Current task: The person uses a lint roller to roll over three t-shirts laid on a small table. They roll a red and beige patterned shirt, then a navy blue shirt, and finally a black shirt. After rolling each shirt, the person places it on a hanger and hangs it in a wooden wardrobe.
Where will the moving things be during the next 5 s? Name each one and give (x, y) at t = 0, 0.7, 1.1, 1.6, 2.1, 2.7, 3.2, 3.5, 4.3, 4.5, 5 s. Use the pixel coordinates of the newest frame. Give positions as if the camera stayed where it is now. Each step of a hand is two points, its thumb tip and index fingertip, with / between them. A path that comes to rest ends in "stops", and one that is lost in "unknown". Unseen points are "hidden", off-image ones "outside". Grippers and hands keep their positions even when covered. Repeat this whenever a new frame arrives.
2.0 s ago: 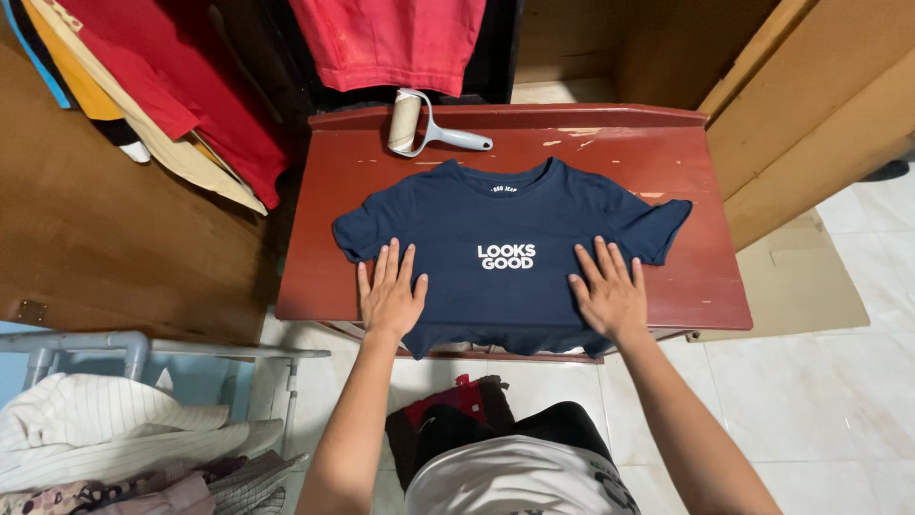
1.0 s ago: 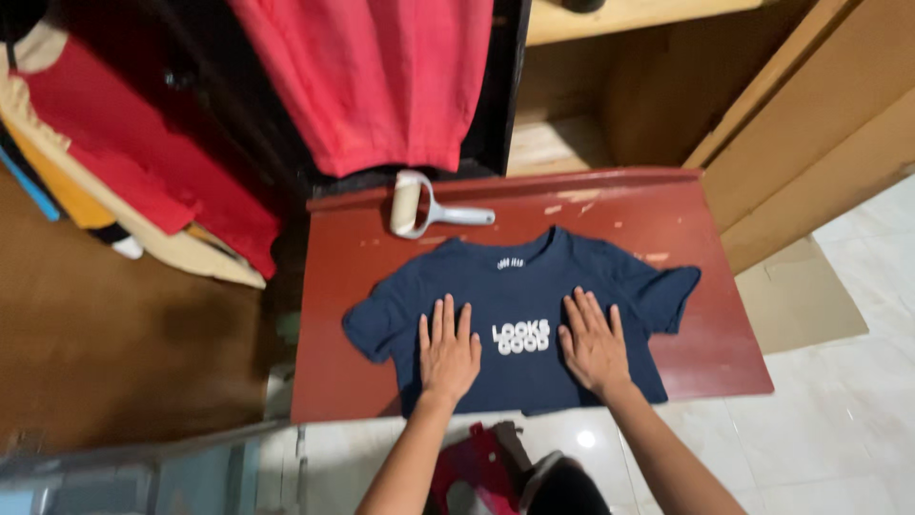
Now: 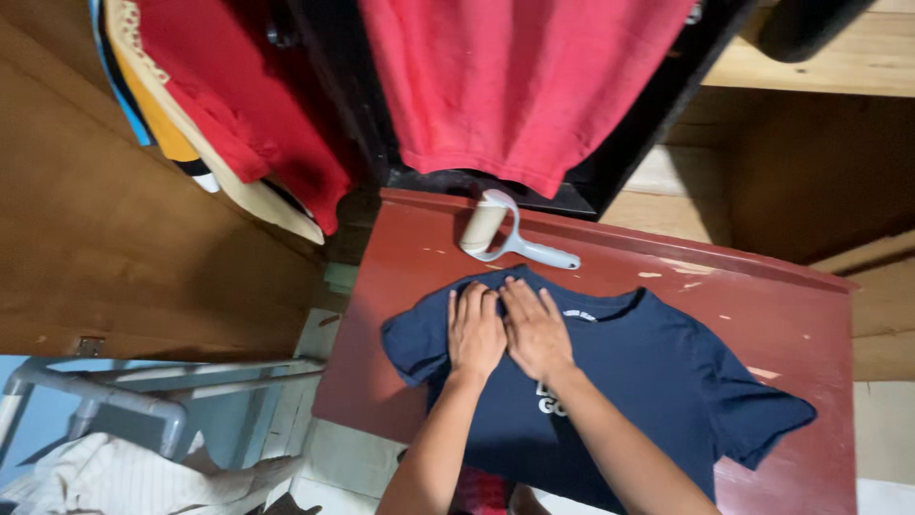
navy blue LOOKS GOOD t-shirt: (575, 395) (575, 425) (575, 426) (577, 428) (572, 430) (569, 432) (563, 437) (565, 403) stops
left hand: (495, 312)/(494, 292) (432, 339)/(419, 338) (395, 350)/(394, 334) (395, 327)/(397, 324) (386, 357)/(391, 339) (387, 342)/(384, 338) (409, 421)/(414, 408) (450, 403)/(449, 369) (519, 443)/(519, 401) (486, 430)/(487, 390) (488, 402)/(488, 379)
right hand: (508, 320)/(503, 286) (456, 342)/(457, 306) (454, 343)/(457, 307) (461, 342)/(465, 306) (460, 342)/(465, 306) (461, 344)/(465, 307) (457, 343)/(456, 309) (469, 360)/(476, 323) (532, 437)/(542, 396) (608, 454)/(618, 412) (593, 413)/(605, 374)

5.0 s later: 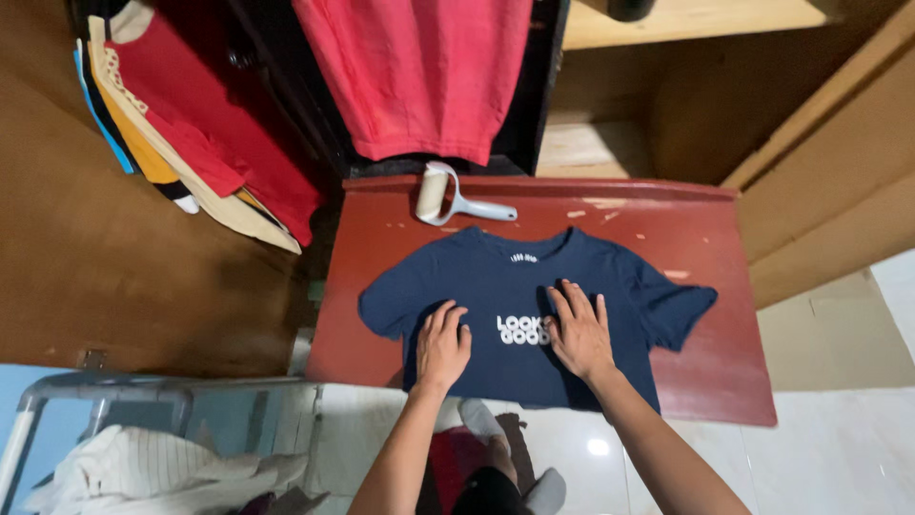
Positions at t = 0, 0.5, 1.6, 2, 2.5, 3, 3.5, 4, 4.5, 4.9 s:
grey lint roller: (453, 202) (453, 202) (469, 236) (551, 269) (552, 326) (496, 323) (472, 284) (461, 196) (458, 192) (469, 234)
left hand: (464, 328)/(461, 310) (483, 204)/(486, 205) (493, 277)/(495, 270) (475, 326)/(473, 301) (455, 363)/(450, 330) (452, 369)/(448, 347) (450, 282)/(444, 257) (441, 254)/(433, 227) stops
right hand: (550, 320)/(555, 287) (512, 266)/(514, 236) (505, 282)/(502, 266) (549, 319)/(566, 299) (567, 362)/(577, 340) (504, 359)/(516, 326) (484, 334)/(495, 297) (473, 253)/(481, 220) (470, 250)/(480, 216) (484, 298)/(492, 262)

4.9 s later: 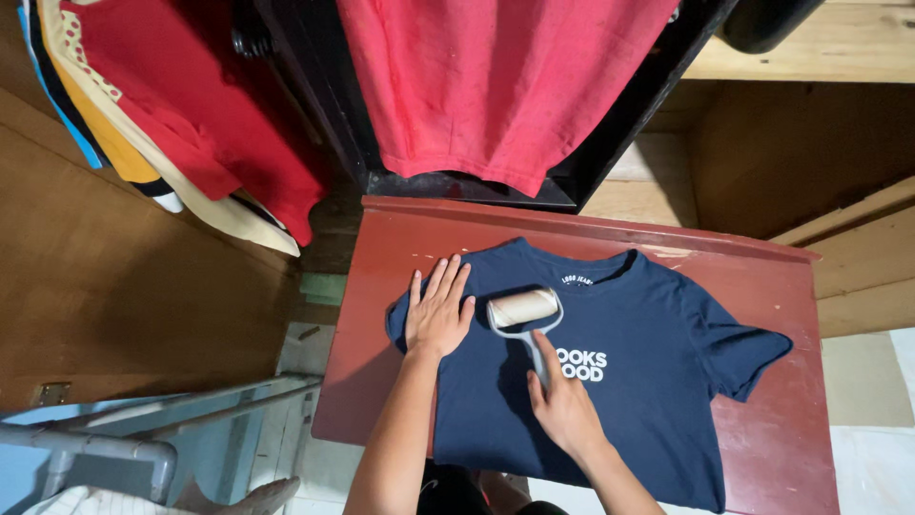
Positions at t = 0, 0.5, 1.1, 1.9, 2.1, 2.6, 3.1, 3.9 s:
grey lint roller: (526, 322) (506, 279) (465, 331) (465, 339) (460, 338) (443, 335) (459, 357) (443, 346)
left hand: (471, 299)/(464, 263) (461, 305)/(457, 270) (423, 377)/(400, 319) (428, 383)/(401, 326) (425, 374)/(401, 325) (429, 380)/(394, 326) (429, 379)/(398, 325) (432, 383)/(402, 327)
right hand: (530, 373)/(539, 326) (509, 324)/(519, 281) (474, 375)/(475, 329) (475, 378)/(477, 335) (473, 384)/(473, 341) (457, 374)/(458, 332) (475, 399)/(476, 356) (458, 389)/(458, 346)

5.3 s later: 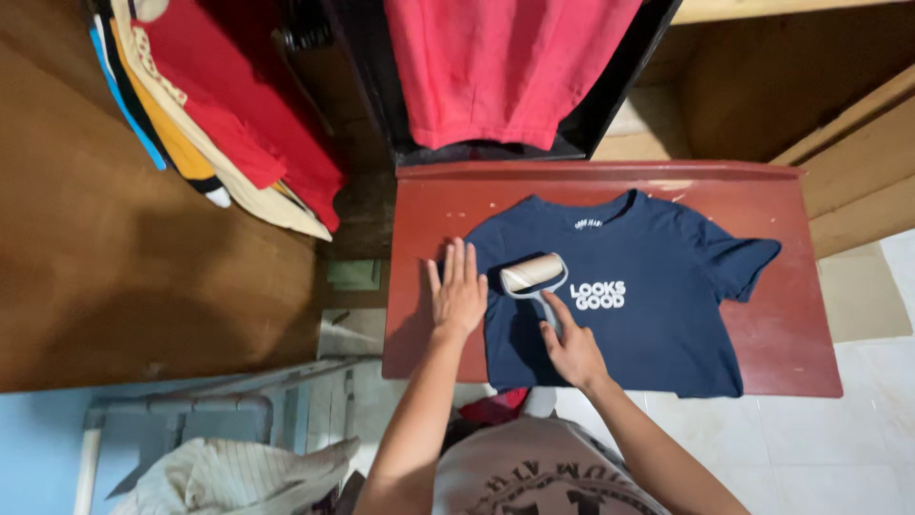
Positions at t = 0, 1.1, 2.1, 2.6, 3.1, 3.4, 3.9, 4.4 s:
grey lint roller: (538, 285) (536, 240) (549, 341) (543, 355) (539, 326) (575, 381) (679, 287) (692, 327)
left hand: (482, 276)/(466, 244) (496, 271)/(485, 242) (496, 369)/(494, 337) (507, 373)/(497, 335) (507, 371)/(504, 334) (512, 381)/(508, 345) (621, 317)/(615, 285) (619, 310)/(614, 276)
right hand: (543, 324)/(546, 289) (550, 279)/(549, 243) (560, 381)/(559, 340) (558, 401)/(554, 356) (554, 368)/(548, 327) (593, 426)/(584, 381) (691, 331)/(690, 296) (702, 374)/(705, 334)

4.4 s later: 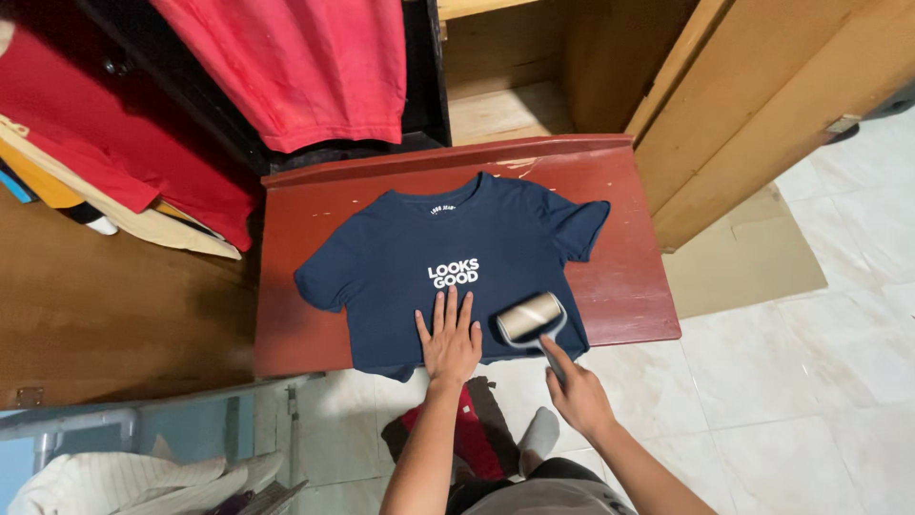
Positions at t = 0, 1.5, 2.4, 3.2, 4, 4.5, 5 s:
grey lint roller: (535, 329) (503, 242) (516, 230) (520, 233) (520, 238) (509, 216) (540, 289)
left hand: (475, 323)/(467, 292) (472, 285)/(465, 255) (481, 280)/(478, 246) (486, 219)/(476, 206) (483, 250)/(477, 221) (476, 250)/(471, 222) (490, 266)/(481, 238)
right hand: (548, 372)/(545, 334) (509, 277)/(511, 242) (520, 263)/(523, 230) (523, 264)/(528, 233) (523, 271)/(529, 240) (510, 252)/(516, 218) (546, 325)/(547, 286)

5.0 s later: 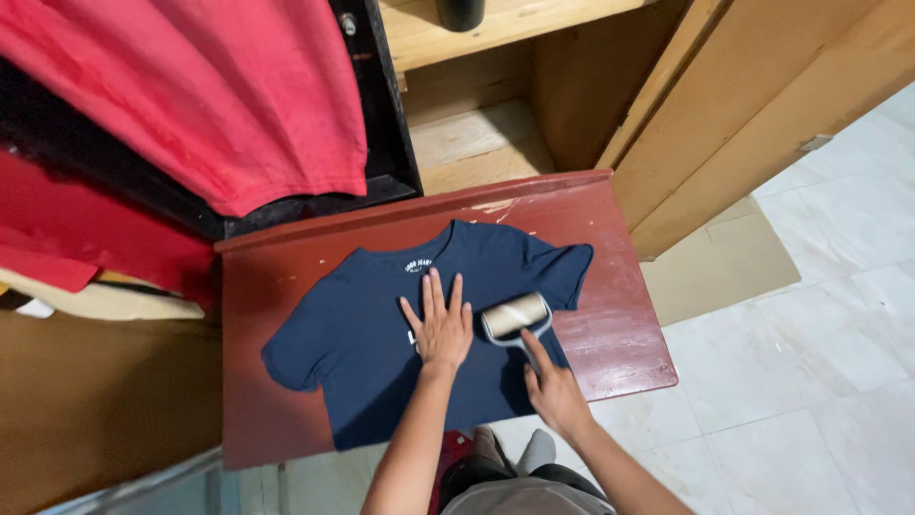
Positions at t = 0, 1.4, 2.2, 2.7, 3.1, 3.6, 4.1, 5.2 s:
grey lint roller: (519, 329) (521, 407) (433, 433) (436, 421) (538, 373) (527, 399) (445, 294) (454, 265)
left hand: (467, 304)/(456, 274) (420, 445)/(412, 411) (345, 487)/(337, 483) (405, 443)/(388, 407) (402, 425)/(387, 390) (438, 395)/(423, 362) (397, 316)/(388, 285) (402, 304)/(397, 273)
right hand: (527, 367)/(527, 326) (544, 433)/(532, 386) (456, 427)/(427, 414) (457, 416)/(432, 401) (562, 374)/(529, 356) (554, 427)/(544, 386) (453, 324)/(452, 286) (456, 291)/(466, 264)

